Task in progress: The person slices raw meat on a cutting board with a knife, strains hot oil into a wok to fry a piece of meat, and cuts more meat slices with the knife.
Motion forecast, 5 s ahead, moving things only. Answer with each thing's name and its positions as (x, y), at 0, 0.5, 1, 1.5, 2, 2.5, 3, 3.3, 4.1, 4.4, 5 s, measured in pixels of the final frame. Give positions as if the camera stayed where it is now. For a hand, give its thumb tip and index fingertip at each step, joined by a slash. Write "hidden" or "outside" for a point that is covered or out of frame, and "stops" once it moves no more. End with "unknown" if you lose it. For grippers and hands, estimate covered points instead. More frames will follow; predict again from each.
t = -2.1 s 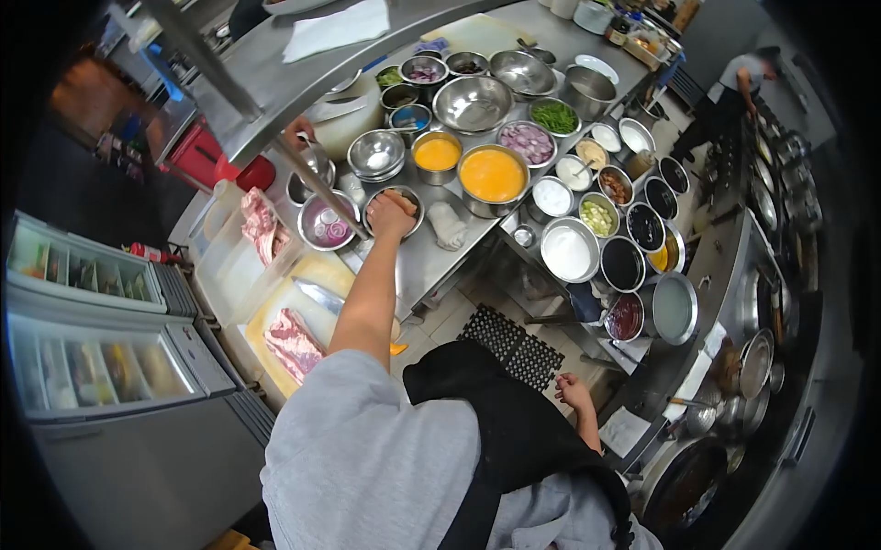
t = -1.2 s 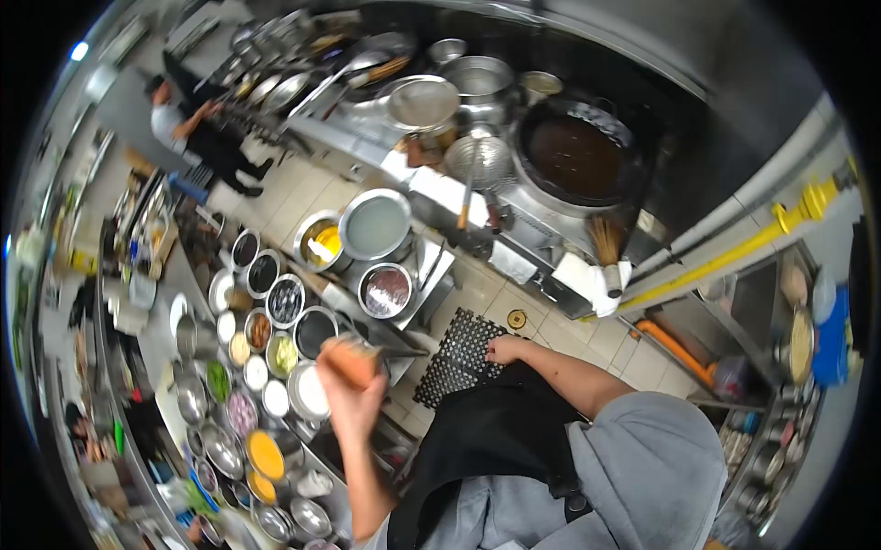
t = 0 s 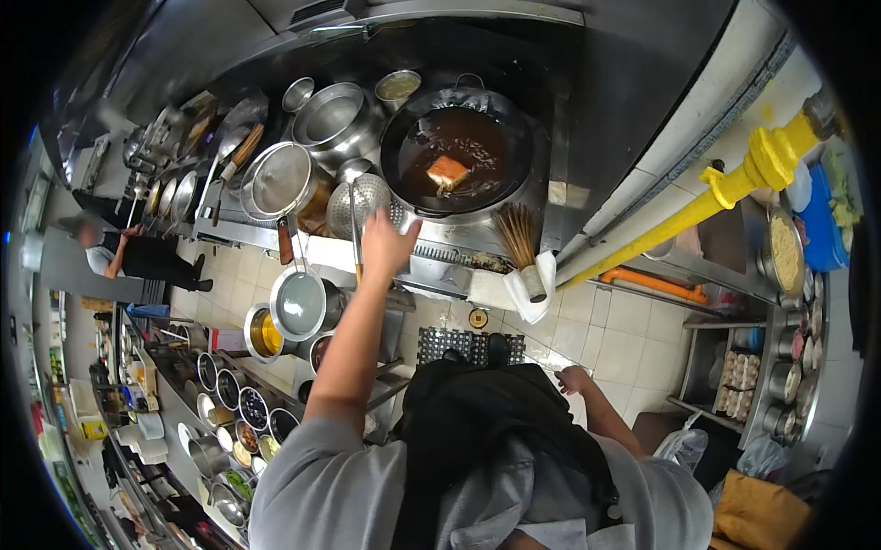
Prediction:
left hand: (417, 222)/(385, 212) (388, 394)/(382, 396) (388, 431)/(391, 434) (410, 353)/(407, 354) (435, 291)/(431, 282) (424, 378)/(407, 377) outside outside outside outside outside
right hand: (553, 373)/(558, 380) (530, 360)/(539, 370) (515, 355)/(523, 360) (498, 344)/(505, 350) (590, 377)/(599, 383) (504, 353)/(516, 351) (402, 487)/(400, 478) outside outside outside outside

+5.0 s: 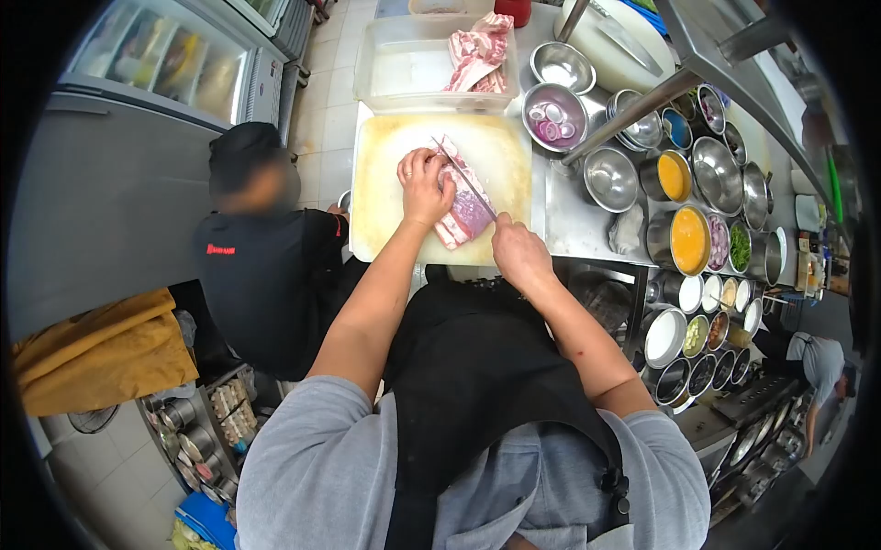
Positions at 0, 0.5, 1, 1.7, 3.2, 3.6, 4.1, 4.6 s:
yellow-handled knife: (475, 192) (446, 157) (442, 155) (473, 200) (477, 217) (501, 247) (533, 226) (461, 192)
left hand: (449, 177)/(446, 161) (449, 178)/(445, 162) (449, 181)/(446, 168) (448, 179)/(445, 166) (441, 174)/(446, 161) (443, 179)/(453, 170) (463, 188)/(468, 172) (451, 200)/(450, 186)
right hand: (505, 233)/(509, 231) (473, 196)/(477, 194) (467, 192)/(470, 189) (499, 239)/(500, 240) (505, 266)/(506, 257) (532, 287)/(538, 294) (547, 272)/(552, 279) (488, 234)/(490, 230)

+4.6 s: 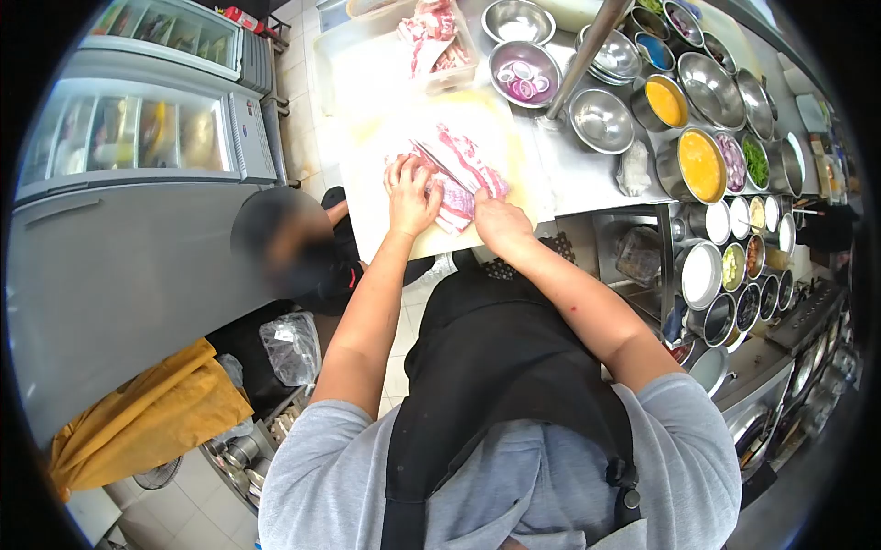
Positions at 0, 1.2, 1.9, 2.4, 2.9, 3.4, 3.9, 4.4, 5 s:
yellow-handled knife: (453, 175) (497, 221) (516, 236) (501, 212) (463, 176) (444, 163) (514, 223) (523, 230) (523, 219)
raw pork belly strip: (472, 161) (472, 161) (484, 171) (474, 157) (474, 157) (474, 157) (474, 157) (473, 150) (453, 30)
left hand: (441, 185)/(436, 172) (434, 175)/(432, 169) (460, 172)/(476, 165) (449, 155)/(445, 144) (432, 173)/(428, 164) (441, 177)/(439, 166) (428, 164)/(425, 149) (453, 145)/(447, 124) (441, 25)/(445, 2)
right hand: (486, 210)/(489, 205) (536, 265)/(536, 257) (560, 281)/(559, 275) (541, 259)/(540, 248) (499, 207)/(499, 202) (480, 193)/(480, 189) (554, 266)/(554, 258) (569, 270)/(568, 267) (554, 255)/(563, 258)

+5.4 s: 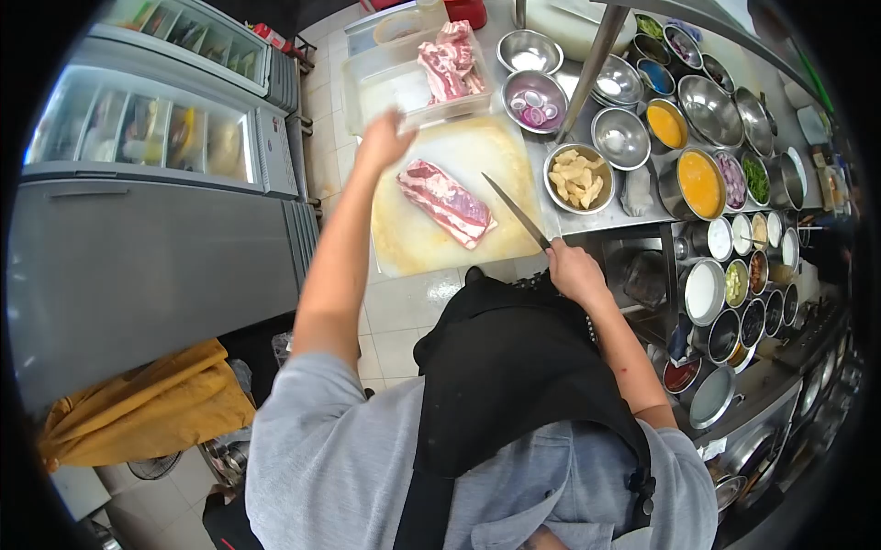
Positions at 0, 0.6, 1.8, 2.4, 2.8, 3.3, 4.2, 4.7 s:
yellow-handled knife: (523, 217) (504, 214) (444, 189) (444, 187) (443, 184) (452, 194) (453, 195) (449, 189)
left hand: (417, 131)/(398, 113) (424, 192)/(422, 174) (427, 187)/(424, 175) (429, 187)/(429, 178) (429, 186)/(429, 180) (432, 190)/(432, 186) (454, 208)/(453, 199) (452, 209)/(453, 200)
right hand: (551, 252)/(559, 255) (533, 248)/(543, 251) (481, 221)/(486, 218) (481, 215)/(485, 212) (475, 210)/(480, 207) (488, 220)/(492, 218) (491, 225)/(491, 223) (481, 223)/(483, 216)

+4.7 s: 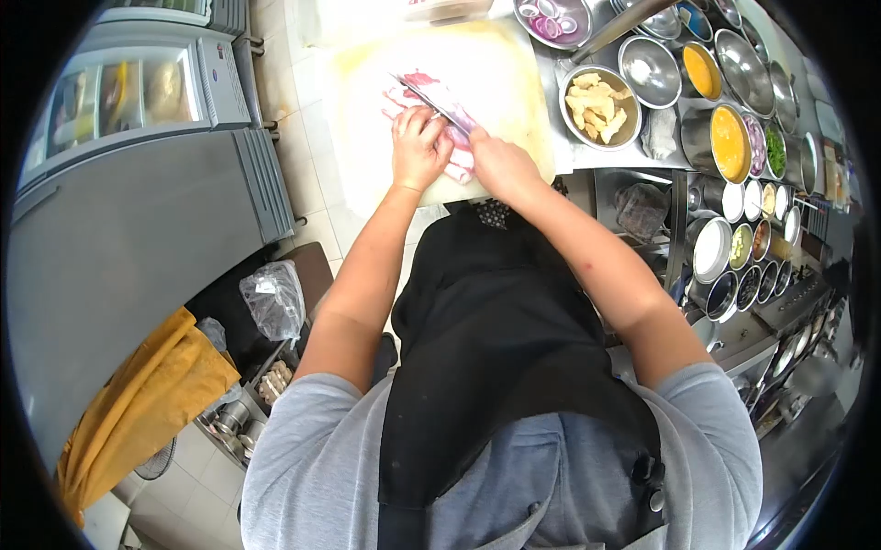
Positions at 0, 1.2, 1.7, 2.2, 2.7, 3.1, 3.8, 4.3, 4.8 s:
yellow-handled knife: (440, 109) (479, 153) (513, 144) (442, 127) (441, 122) (475, 155) (436, 118) (452, 133) (463, 142)
raw pork belly slab: (438, 129) (437, 135) (426, 140) (429, 139) (427, 140) (425, 138) stops
left hand: (443, 134)/(445, 123) (432, 134)/(436, 124) (419, 150)/(418, 135) (412, 121)/(407, 106) (413, 120)/(406, 110) (419, 142)/(423, 127) (432, 150)/(417, 136) (451, 177)/(445, 142) (456, 180)/(452, 147)
right hand: (483, 153)/(484, 144) (528, 207)/(532, 202) (537, 190)/(546, 193) (493, 173)/(494, 166) (487, 167)/(488, 158) (519, 200)/(522, 195) (486, 160)/(489, 157) (503, 184)/(504, 176) (509, 190)/(508, 180)

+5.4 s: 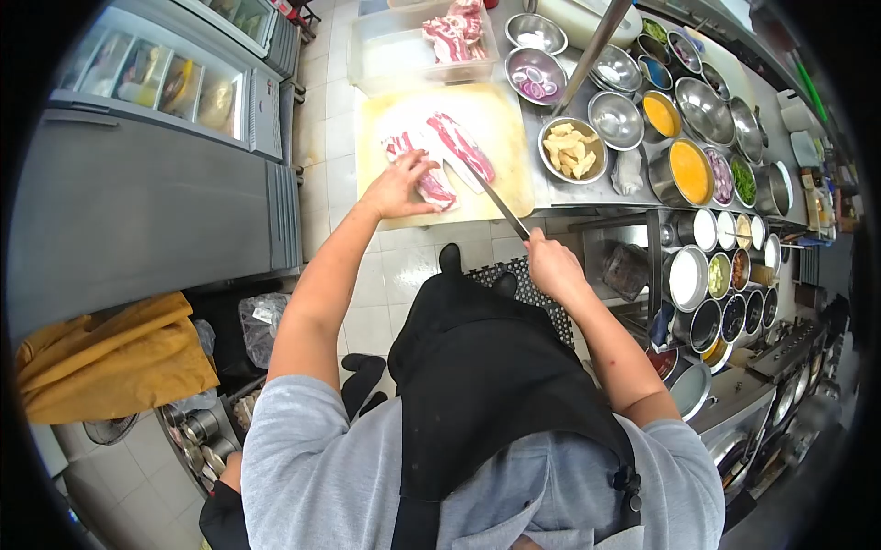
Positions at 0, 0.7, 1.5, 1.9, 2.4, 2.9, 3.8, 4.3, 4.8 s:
yellow-handled knife: (500, 203) (445, 160) (483, 200) (535, 189) (512, 169) (471, 140) (483, 154) stops
raw pork belly slab: (420, 172) (422, 173) (424, 176) (424, 176) (424, 176) (424, 176) (451, 108) (474, 90) (507, 127)
raw pork belly strip: (463, 150) (463, 150) (463, 158) (470, 151) (455, 34) stops
left hand: (436, 206)/(437, 175) (424, 167)/(423, 152) (439, 133)/(426, 113) (473, 131)/(470, 111) (435, 3)/outside (419, 140)/(455, 121) (440, 110)/(460, 98) (469, 96)/(481, 77) (489, 159)/(526, 136)
right hand: (531, 245)/(539, 247) (467, 187)/(471, 183) (518, 238)/(523, 235) (550, 230)/(556, 240) (521, 212)/(526, 209) (487, 169)/(490, 157) (536, 309)/(545, 305) (524, 347)/(529, 344) (515, 366)/(518, 366)

